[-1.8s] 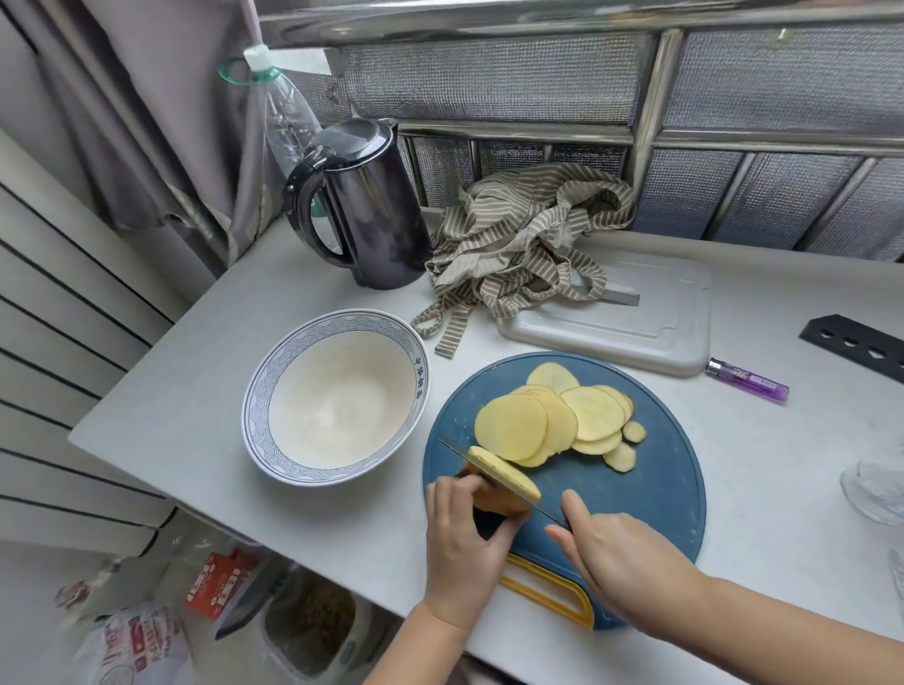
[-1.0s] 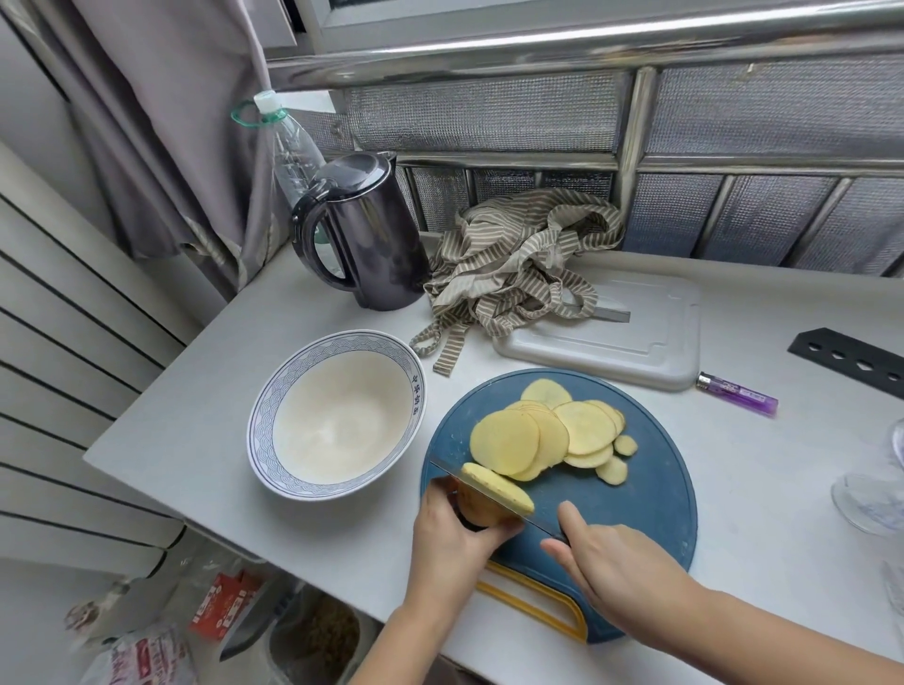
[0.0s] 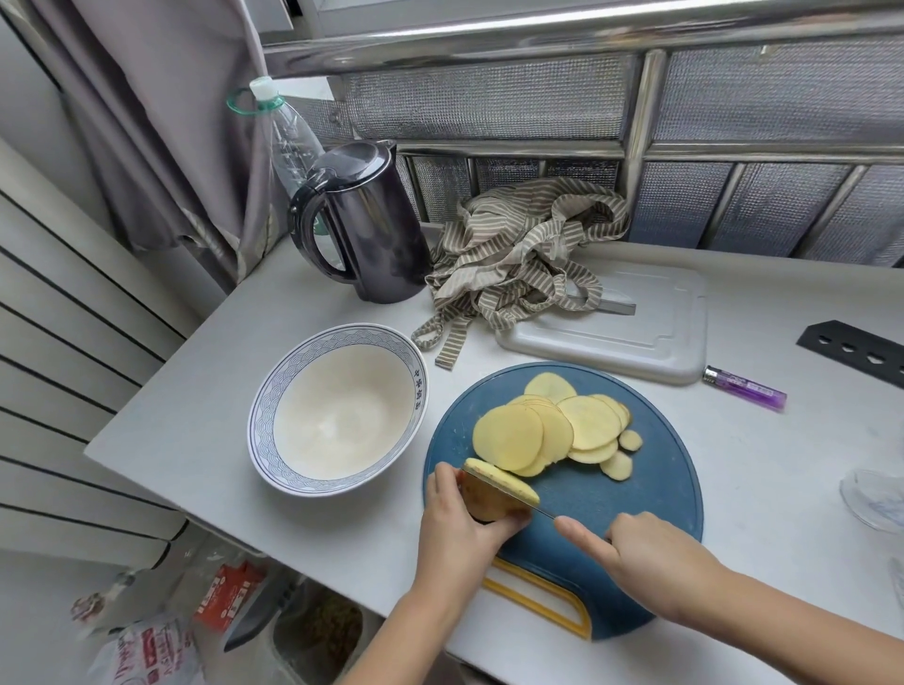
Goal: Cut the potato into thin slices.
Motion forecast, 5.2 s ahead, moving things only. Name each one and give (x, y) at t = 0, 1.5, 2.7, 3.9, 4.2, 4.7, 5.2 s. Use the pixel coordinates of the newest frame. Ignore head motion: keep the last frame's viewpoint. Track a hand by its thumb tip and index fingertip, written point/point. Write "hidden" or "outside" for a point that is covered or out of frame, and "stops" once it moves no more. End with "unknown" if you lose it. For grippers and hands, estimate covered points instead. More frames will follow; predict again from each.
black kitchen knife: (544, 513) (506, 490) (483, 493) (496, 492) (492, 487) (495, 482) (538, 518)
left hand: (534, 513)/(473, 482) (534, 514)/(475, 476) (526, 519)/(465, 468) (524, 518)/(462, 466) (523, 516)/(463, 468) (518, 511)/(463, 462) (517, 511)/(464, 459)
right hand: (557, 523)/(628, 565) (503, 496)/(534, 518) (502, 508)/(553, 548) (525, 512)/(572, 556) (523, 505)/(569, 547) (526, 502)/(574, 545) (566, 537)/(616, 581)

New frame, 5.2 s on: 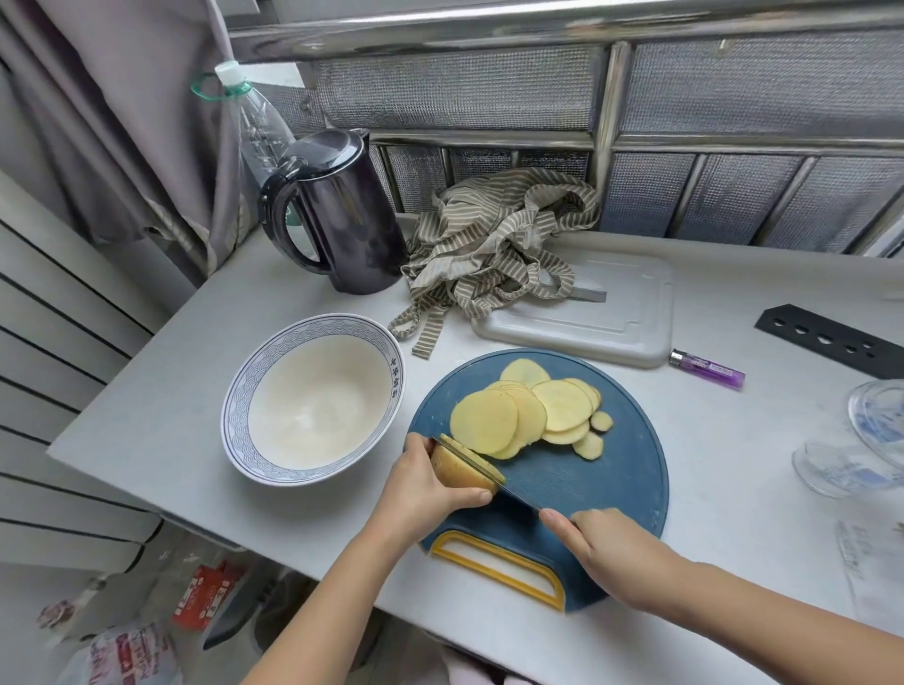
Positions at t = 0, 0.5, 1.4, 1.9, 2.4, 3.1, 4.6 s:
black kitchen knife: (513, 497) (480, 469) (527, 442) (514, 455) (517, 471) (513, 476) (502, 491)
left hand: (493, 491)/(441, 445) (494, 492)/(440, 443) (488, 478)/(439, 437) (471, 458)/(445, 426) (476, 458)/(448, 435) (477, 463)/(458, 447) (485, 485)/(449, 466)
right hand: (539, 513)/(588, 554) (510, 477)/(557, 520) (558, 437)/(586, 494) (564, 483)/(606, 522) (567, 493)/(610, 540) (571, 502)/(611, 539) (553, 525)/(594, 555)

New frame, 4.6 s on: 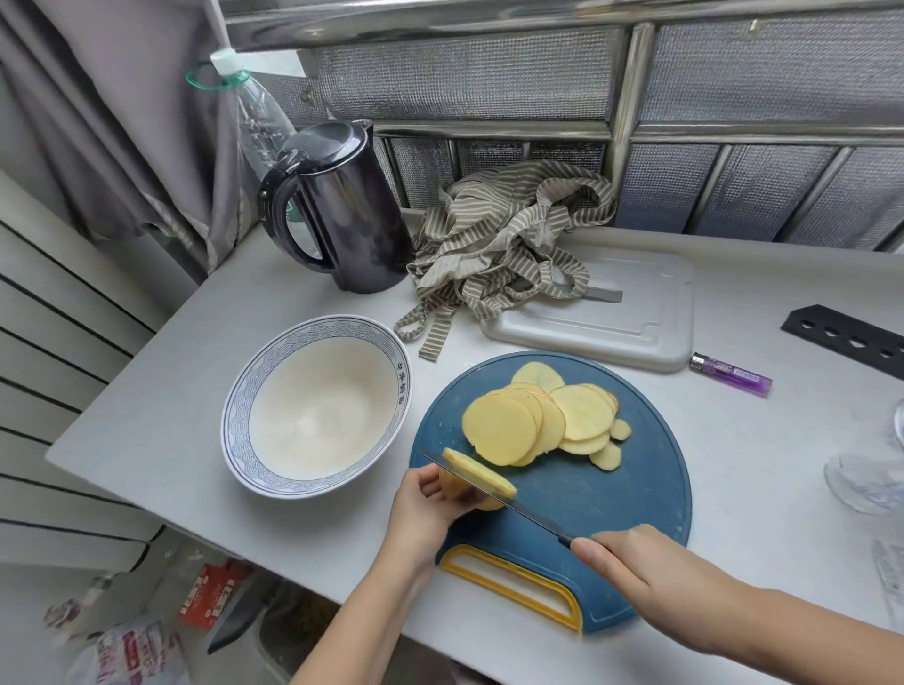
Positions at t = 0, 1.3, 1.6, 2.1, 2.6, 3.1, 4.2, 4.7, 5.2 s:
black kitchen knife: (517, 508) (527, 517) (521, 521) (511, 504) (488, 485) (484, 477) (482, 475) (486, 473) (525, 503)
left hand: (498, 499)/(459, 475) (489, 496)/(454, 463) (487, 500)/(452, 464) (500, 498)/(451, 460) (497, 496)/(452, 461) (489, 491)/(456, 462) (492, 477)/(448, 457) (490, 476)/(467, 472) (495, 476)/(473, 472)
right hand: (574, 550)/(616, 578) (569, 555)/(620, 587) (565, 561)/(610, 599) (538, 527)/(593, 582) (514, 504)/(562, 552) (508, 492)/(556, 542) (507, 491)/(560, 533) (508, 489)/(561, 537) (552, 518)/(610, 564)

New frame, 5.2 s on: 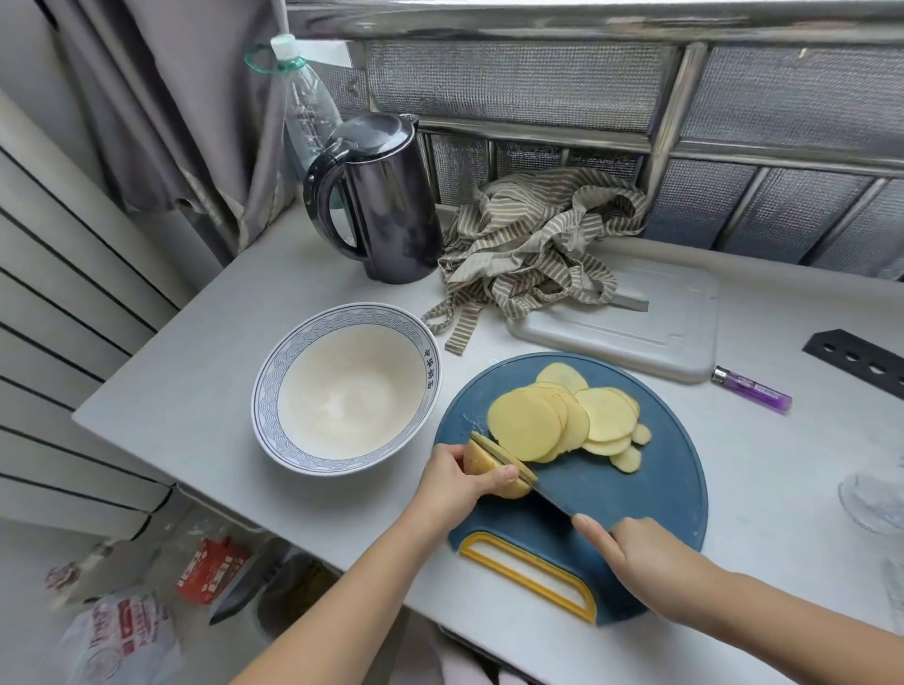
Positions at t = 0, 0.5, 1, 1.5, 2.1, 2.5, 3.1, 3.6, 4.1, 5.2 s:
black kitchen knife: (548, 497) (537, 469) (556, 454) (566, 459) (549, 466) (554, 469) (560, 479) (562, 489) (555, 495) (555, 505)
left hand: (521, 469)/(496, 464) (515, 473)/(475, 453) (513, 477)/(473, 453) (516, 476)/(478, 450) (505, 455)/(470, 446) (501, 458)/(470, 451) (501, 462)/(474, 451) (502, 464)/(476, 454) (508, 476)/(486, 462) (510, 480)/(478, 458)
right hand: (575, 513)/(629, 560) (550, 459)/(600, 512) (577, 435)/(626, 500) (598, 493)/(625, 515) (576, 485)/(604, 511) (608, 517)/(620, 526) (620, 535)/(626, 531) (600, 527)/(626, 537) (588, 536)/(620, 555) (588, 555)/(610, 561)

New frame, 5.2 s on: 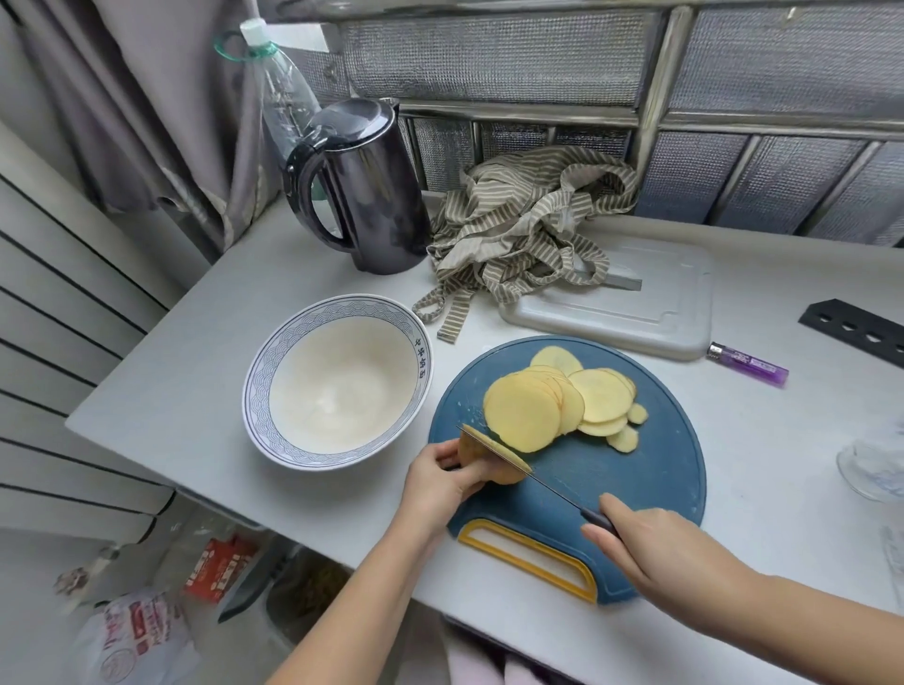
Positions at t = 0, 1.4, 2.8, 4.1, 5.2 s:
black kitchen knife: (551, 489) (562, 439) (559, 479) (539, 479) (556, 486)
left hand: (505, 466)/(473, 446) (507, 453)/(477, 439) (504, 461)/(503, 455) (494, 473)/(490, 450) (518, 475)/(484, 451)
right hand: (585, 537)/(608, 541) (573, 441)/(603, 473) (612, 516)/(622, 516) (608, 531)/(594, 516) (602, 525)/(608, 527)

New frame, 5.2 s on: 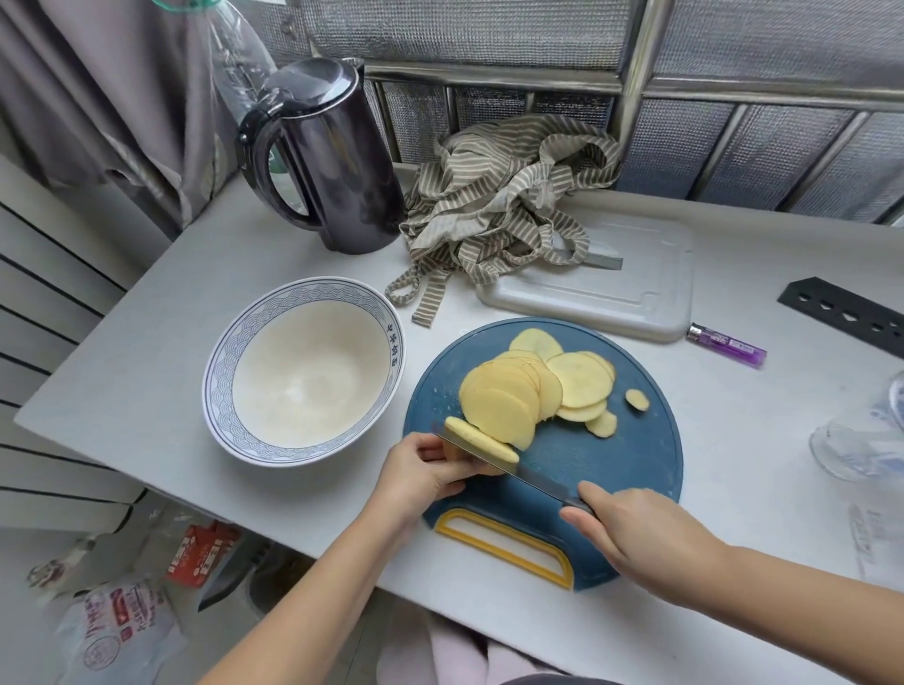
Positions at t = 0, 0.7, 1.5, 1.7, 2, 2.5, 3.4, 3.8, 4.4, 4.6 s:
black kitchen knife: (531, 477) (510, 443) (577, 402) (541, 434) (538, 474) (540, 483) (553, 432) (554, 429) (580, 398) (537, 433)
left hand: (493, 467)/(459, 440) (494, 464)/(458, 440) (483, 451)/(458, 436) (486, 450)/(459, 438) (489, 449)/(459, 442) (464, 464)/(457, 449) (482, 471)/(456, 444) (484, 467)/(457, 442) (483, 463)/(462, 436) (487, 456)/(460, 433)
right hand: (576, 519)/(584, 516) (529, 456)/(555, 486) (597, 391)/(623, 445) (577, 454)/(619, 488) (586, 506)/(611, 519) (623, 534)/(604, 513) (569, 410)/(599, 461) (573, 408)/(597, 458) (597, 390)/(621, 444) (567, 455)/(608, 487)

